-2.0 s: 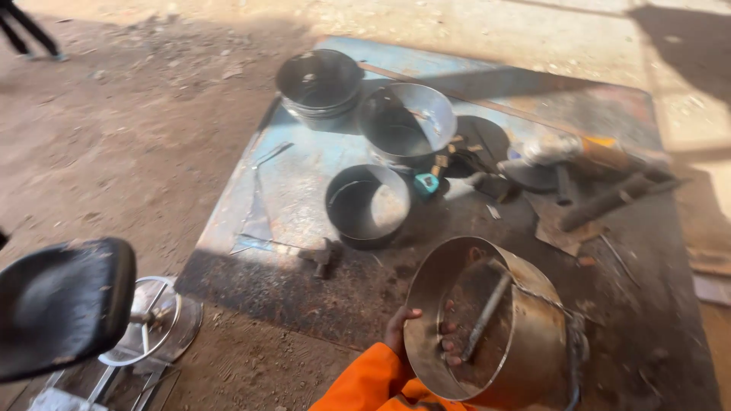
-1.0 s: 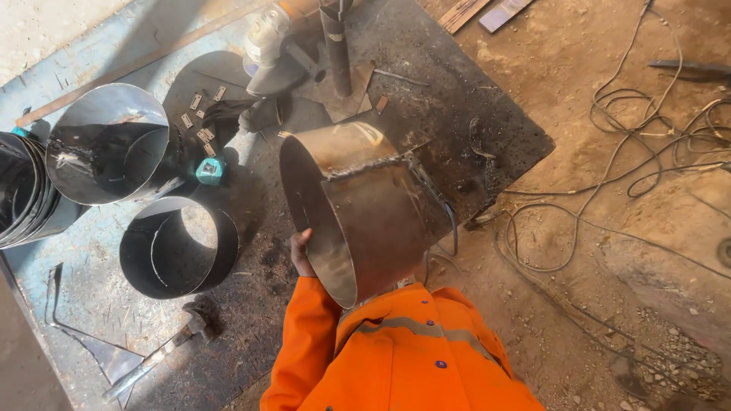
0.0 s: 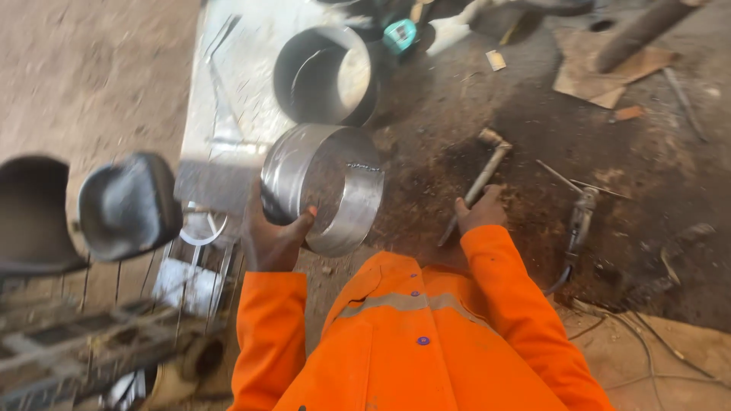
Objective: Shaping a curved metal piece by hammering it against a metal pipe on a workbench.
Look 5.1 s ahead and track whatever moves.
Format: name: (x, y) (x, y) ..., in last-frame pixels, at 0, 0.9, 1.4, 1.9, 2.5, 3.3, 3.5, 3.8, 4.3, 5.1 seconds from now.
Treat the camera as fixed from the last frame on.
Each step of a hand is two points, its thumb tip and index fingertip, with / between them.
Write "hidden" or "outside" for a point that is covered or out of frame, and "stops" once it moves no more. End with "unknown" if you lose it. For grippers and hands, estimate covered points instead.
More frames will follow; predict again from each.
welded sheet-metal ring: (323, 190) (455, 144) (458, 149) (453, 147) (453, 145) (457, 137) (459, 138) (457, 137) (450, 137) (451, 138)
hammer with metal pipe handle: (480, 183) hidden hidden (462, 252) (433, 208) (451, 197) (450, 194) (448, 193) (438, 196) (435, 193)
left hand: (316, 205)/(259, 176) (463, 180)/(458, 98) (482, 173)/(492, 99) (480, 177)/(495, 101) (485, 174)/(500, 97) (484, 168)/(503, 97) (486, 168)/(504, 96) (474, 167)/(495, 97) (461, 170)/(480, 95) (466, 170)/(488, 98)

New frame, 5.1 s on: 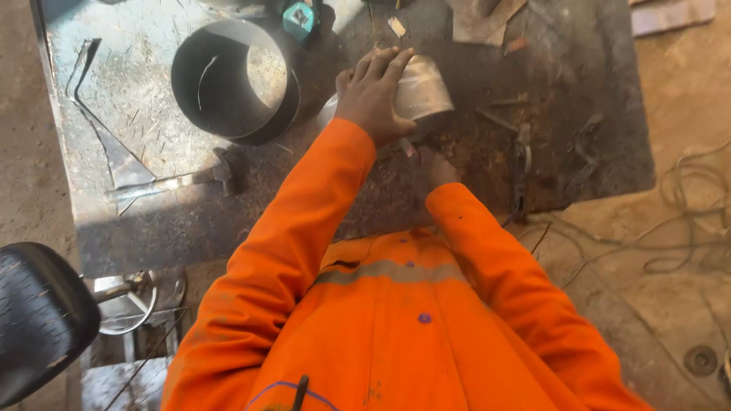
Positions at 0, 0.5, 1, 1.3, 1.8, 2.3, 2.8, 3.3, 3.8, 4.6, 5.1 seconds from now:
welded sheet-metal ring: (388, 100) (390, 95) (393, 95) (395, 97) (397, 95) (399, 95) (398, 97) (398, 100) (397, 100) (371, 118) (379, 167)
hammer with metal pipe handle: (407, 147) (417, 139) (408, 152) (423, 145) (410, 155) (417, 146) (412, 145) (410, 141) (422, 134) (444, 200) (464, 204)
left hand: (413, 126)/(410, 51) (415, 117)/(417, 48) (430, 117)/(426, 47) (439, 121)/(426, 48) (442, 119)/(432, 49) (441, 117)/(434, 50) (429, 123)/(427, 54) (427, 126)/(424, 56) (428, 122)/(427, 56) (366, 133)/(357, 75) (321, 174)/(304, 157)
right hand: (413, 151)/(416, 157) (420, 145)/(415, 156) (414, 168)/(422, 177) (430, 162)/(429, 155) (419, 170)/(425, 169) (426, 153)/(430, 161) (417, 150)/(416, 152) (417, 145)/(422, 156) (424, 140)/(420, 139) (460, 223)/(446, 235) (473, 229)/(457, 241)

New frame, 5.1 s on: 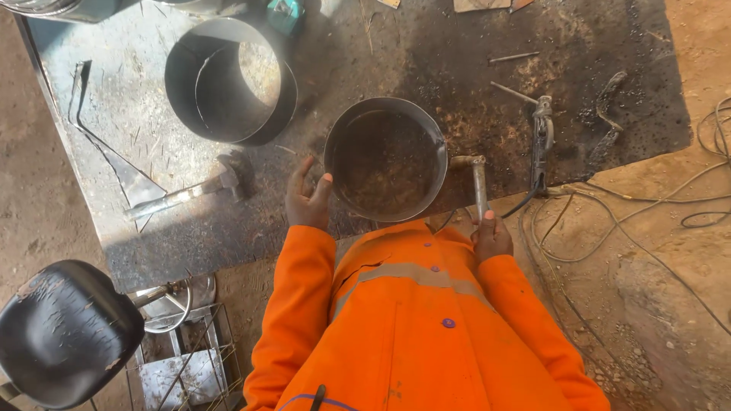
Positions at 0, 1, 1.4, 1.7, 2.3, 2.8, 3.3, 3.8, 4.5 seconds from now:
welded sheet-metal ring: (385, 159) (374, 135) (388, 136) (412, 141) (435, 141) (448, 141) (470, 146) (405, 108) (372, 118)
hammer with metal pipe handle: (479, 186) (480, 182) (685, 157) (490, 129) (613, 118) (545, 165) (619, 150) (550, 203) (504, 205)
left hand: (327, 173)/(308, 156) (300, 102)/(316, 136) (329, 94)/(339, 126) (361, 84)/(362, 115) (399, 77)/(393, 117) (431, 72)/(419, 93) (467, 78)/(446, 115) (342, 73)/(346, 91) (299, 81)/(310, 92)
right hand: (491, 212)/(474, 225) (495, 214)/(477, 228) (625, 210)/(559, 182) (517, 173)/(502, 195) (636, 183)/(597, 201) (555, 211)/(539, 229) (565, 213)/(552, 240) (556, 237)/(529, 251) (508, 236)/(506, 250)

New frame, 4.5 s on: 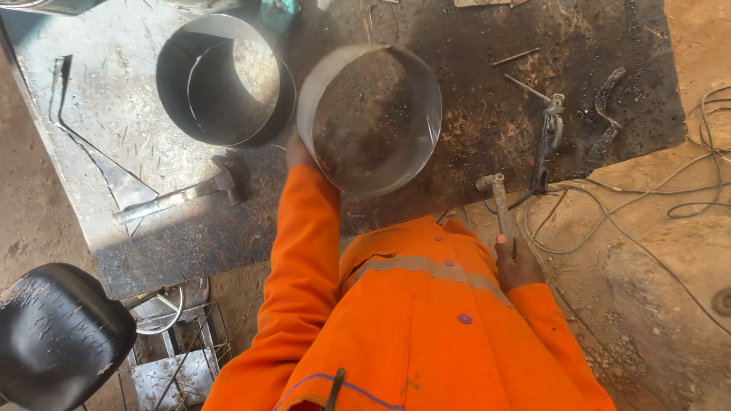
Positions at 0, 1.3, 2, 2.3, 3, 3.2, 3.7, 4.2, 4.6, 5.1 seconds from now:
welded sheet-metal ring: (369, 119) (400, 126) (376, 104) (354, 72) (420, 74) (420, 74) (414, 100) (413, 94) (411, 49) (412, 54)
hammer with metal pipe handle: (500, 205) (639, 76) (511, 188) (500, 196) (495, 195) (494, 197) (495, 198) (496, 187) (690, 10) outside
left hand: (295, 83)/(306, 94) (331, 118)/(341, 125) (325, 129)/(315, 130) (334, 149)/(334, 155) (443, 209)/(437, 210) (488, 193)/(480, 188) (426, 183)/(425, 171) (427, 151)/(412, 157) outside outside
right hand: (505, 236)/(502, 250) (618, 185)/(587, 210) (514, 219)/(497, 235) (502, 226)/(489, 242) (496, 224)/(490, 242) (496, 226)/(492, 244) (495, 225)/(496, 241) (501, 212)/(512, 221) (703, 95)/(616, 120) (620, 31)/(588, 75)

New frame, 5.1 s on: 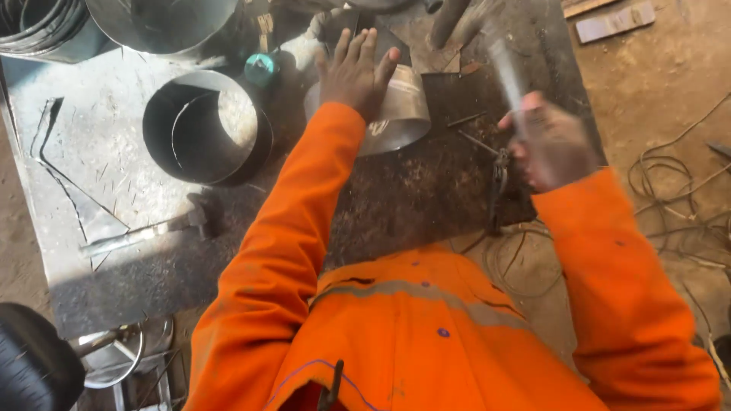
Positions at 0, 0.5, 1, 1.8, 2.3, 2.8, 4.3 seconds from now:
welded sheet-metal ring: (371, 110) (372, 111) (387, 111) (367, 115) (364, 123) (366, 120) (354, 167)
hammer with metal pipe handle: (506, 71) (463, 90) (464, 99) (523, 99) (406, 104) (504, 77) (449, 179)
left hand: (394, 51)/(373, 30) (408, 53)/(381, 17) (434, 38)/outside (379, 61)/(373, 67) (339, 78)/(338, 103) (350, 63)/(351, 84) (278, 149)/(293, 182)
right hand: (523, 99)/(506, 131) (482, 129)/(475, 150) (481, 134)/(468, 162) (536, 131)/(509, 154) (427, 138)/(420, 165) (494, 130)/(453, 152) (464, 213)/(446, 233)

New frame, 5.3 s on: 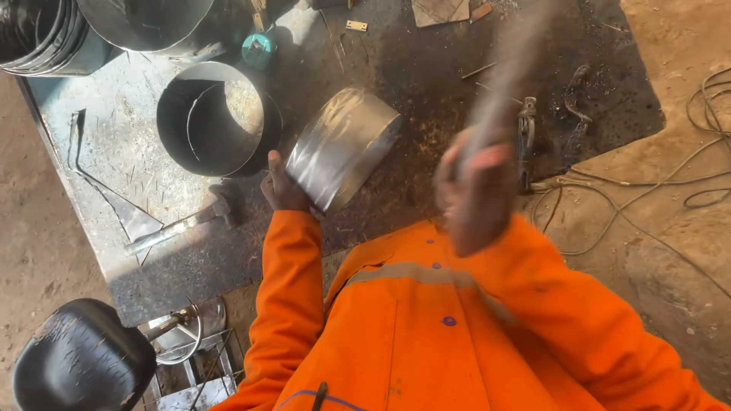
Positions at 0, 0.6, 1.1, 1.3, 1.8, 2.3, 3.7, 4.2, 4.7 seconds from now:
welded sheet-metal ring: (343, 148) (352, 160) (336, 159) (350, 163) (365, 171) stops
hammer with metal pipe handle: (508, 74) (475, 191) (470, 211) (482, 206) (552, 164) (529, 209) (553, 178) (505, 176) (463, 177)
left hand: (273, 152)/(290, 187) (290, 181)/(302, 194) (316, 195)/(303, 191) (340, 216)/(327, 216) (238, 176)/(261, 173) (289, 153)/(286, 148) (227, 165)/(243, 161) (254, 157)/(255, 140) (256, 145)/(259, 131)
right hand: (453, 143)/(430, 163) (478, 218)/(467, 236) (467, 247)/(483, 256) (479, 240)/(492, 248) (555, 197)/(525, 203) (543, 233)/(527, 248) (566, 205)/(545, 221) (519, 210)/(507, 227) (476, 201)/(463, 226)

